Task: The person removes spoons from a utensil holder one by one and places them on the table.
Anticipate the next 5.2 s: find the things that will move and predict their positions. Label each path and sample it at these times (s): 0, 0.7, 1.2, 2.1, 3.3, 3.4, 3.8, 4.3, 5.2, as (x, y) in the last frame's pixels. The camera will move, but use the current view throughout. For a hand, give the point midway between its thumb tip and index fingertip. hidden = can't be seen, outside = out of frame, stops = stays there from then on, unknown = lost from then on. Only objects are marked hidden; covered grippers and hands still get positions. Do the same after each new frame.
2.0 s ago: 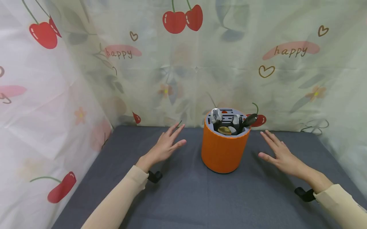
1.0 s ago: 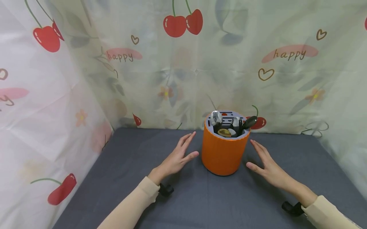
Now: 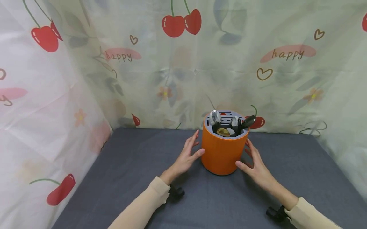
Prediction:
orange utensil holder: (223, 147) (223, 147) (223, 147) (222, 145) (196, 139) (192, 138) (182, 137) (177, 137) (177, 137)
black spoon: (248, 123) (248, 123) (248, 123) (246, 120) (216, 114) (213, 113) (201, 112) (194, 112) (194, 112)
silver spoon with white handle: (231, 131) (231, 131) (231, 131) (230, 129) (200, 123) (197, 122) (185, 121) (179, 120) (179, 121)
left hand: (201, 139) (205, 142) (205, 142) (204, 140) (179, 135) (177, 135) (167, 135) (162, 134) (163, 134)
right hand: (240, 148) (237, 149) (237, 148) (235, 145) (210, 139) (207, 139) (197, 137) (191, 137) (191, 136)

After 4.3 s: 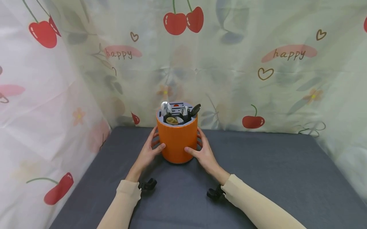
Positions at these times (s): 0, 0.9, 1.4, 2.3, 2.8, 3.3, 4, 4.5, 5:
left hand: (162, 133) (163, 133) (166, 133) (167, 133) (167, 132) stops
right hand: (191, 136) (192, 136) (195, 136) (195, 136) (195, 136) (195, 135) (203, 125) (206, 116) (206, 112)

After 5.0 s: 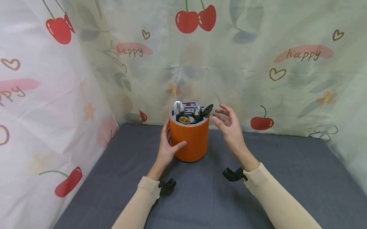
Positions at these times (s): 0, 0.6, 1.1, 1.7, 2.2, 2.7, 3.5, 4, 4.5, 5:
black spoon: (207, 111) (207, 111) (207, 110) (205, 109) (207, 106) (210, 106) (233, 92) (241, 102) (238, 111) (234, 121)
right hand: (216, 111) (213, 109) (210, 106) (206, 107) (208, 103) (211, 101) (246, 79) (252, 86) (244, 94) (237, 102)

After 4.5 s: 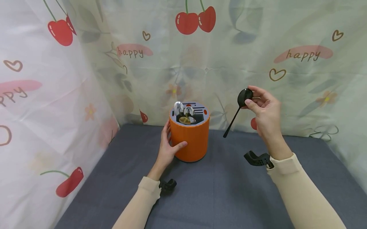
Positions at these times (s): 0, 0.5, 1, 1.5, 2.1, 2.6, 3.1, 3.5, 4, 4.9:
black spoon: (238, 111) (234, 122) (232, 128) (230, 139) (224, 152) (223, 159) (223, 163) (223, 166) stops
right hand: (243, 94) (237, 102) (234, 107) (232, 115) (225, 128) (223, 134) (222, 139) (221, 142) stops

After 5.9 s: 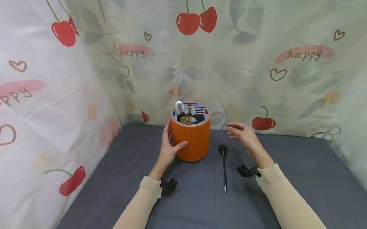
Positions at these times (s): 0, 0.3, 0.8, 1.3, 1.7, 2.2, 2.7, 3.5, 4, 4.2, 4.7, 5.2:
right hand: (225, 126) (224, 120) (223, 115) (222, 110) (218, 107) (209, 108) (201, 110) (193, 113) (192, 114) (191, 115) (192, 116) (193, 111)

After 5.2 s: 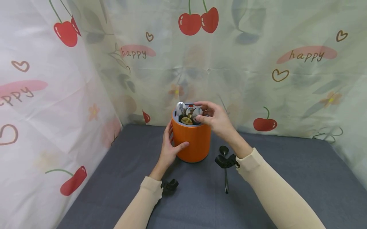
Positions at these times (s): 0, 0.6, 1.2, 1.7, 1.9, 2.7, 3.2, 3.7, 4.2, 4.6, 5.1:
silver spoon with white handle: (197, 114) (205, 105) (222, 101) (240, 105) (240, 112) (238, 135) (236, 145) (239, 155) (239, 162) (239, 167) (236, 169)
right hand: (195, 111) (204, 100) (228, 85) (244, 88) (244, 95) (239, 117) (236, 124) (235, 131) (236, 138) (236, 142) (234, 145)

